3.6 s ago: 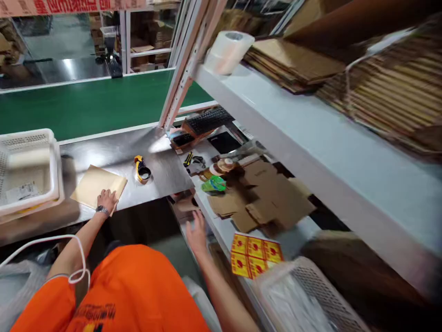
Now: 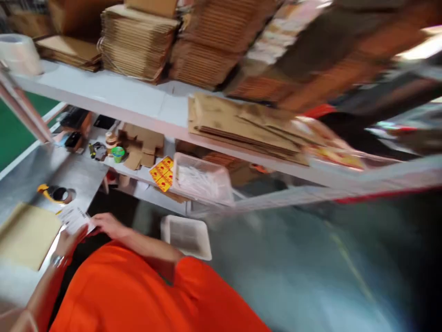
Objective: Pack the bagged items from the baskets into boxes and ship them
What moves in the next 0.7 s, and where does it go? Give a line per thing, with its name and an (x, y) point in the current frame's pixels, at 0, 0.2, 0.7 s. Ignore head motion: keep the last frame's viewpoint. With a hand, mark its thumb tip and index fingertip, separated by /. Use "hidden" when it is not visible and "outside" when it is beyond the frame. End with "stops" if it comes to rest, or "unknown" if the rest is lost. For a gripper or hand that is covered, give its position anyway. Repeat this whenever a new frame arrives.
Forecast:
white shipping label: (76, 219) (85, 214) (95, 211)
left hand: (85, 224)/(87, 225) (94, 219)/(96, 219) (106, 217)/(104, 218)

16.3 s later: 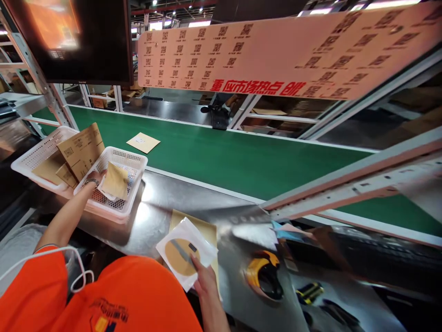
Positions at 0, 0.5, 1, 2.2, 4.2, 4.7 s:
gold disc in white sleeve: hidden (186, 246) (188, 251) (181, 248) (197, 256) (200, 258)
white paper slip: (106, 187) (102, 168) (173, 269) (169, 265) (183, 275) (183, 275)
small yellow envelope: (116, 180) (116, 180) (116, 180) hidden (118, 183) (147, 211)
left hand: (110, 170)/(102, 178) (95, 169)/(91, 179) (174, 232)/(175, 238) unknown

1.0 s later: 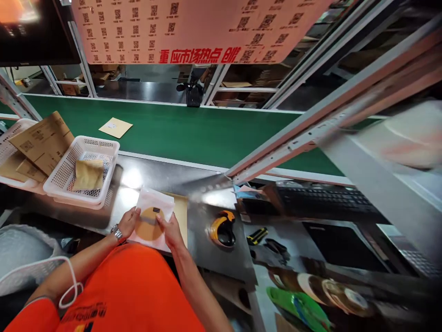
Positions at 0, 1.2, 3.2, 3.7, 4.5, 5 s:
gold disc in white sleeve: (152, 220) (152, 220) (167, 224) (155, 223) stops
white paper slip: (144, 238) (144, 236) (154, 241) stops
small yellow envelope: (89, 175) hidden (90, 172) (117, 193) (146, 218) (144, 215)
right hand: (157, 213)/(161, 207) (158, 220)/(162, 218) (171, 217)/(177, 215) (133, 200)/(130, 197) (154, 209)/(160, 203) (160, 211)/(162, 206)

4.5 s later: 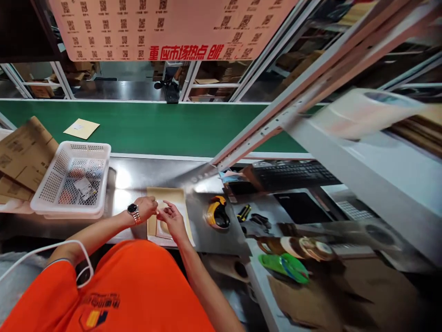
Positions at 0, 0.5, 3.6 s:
small yellow envelope: (151, 219) (148, 217) (132, 198)
left hand: (155, 212)/(153, 210) (153, 212)/(153, 211) (165, 220)/(161, 222)
right hand: (158, 209)/(161, 202) (163, 209)/(163, 204) (171, 244)/(175, 219)

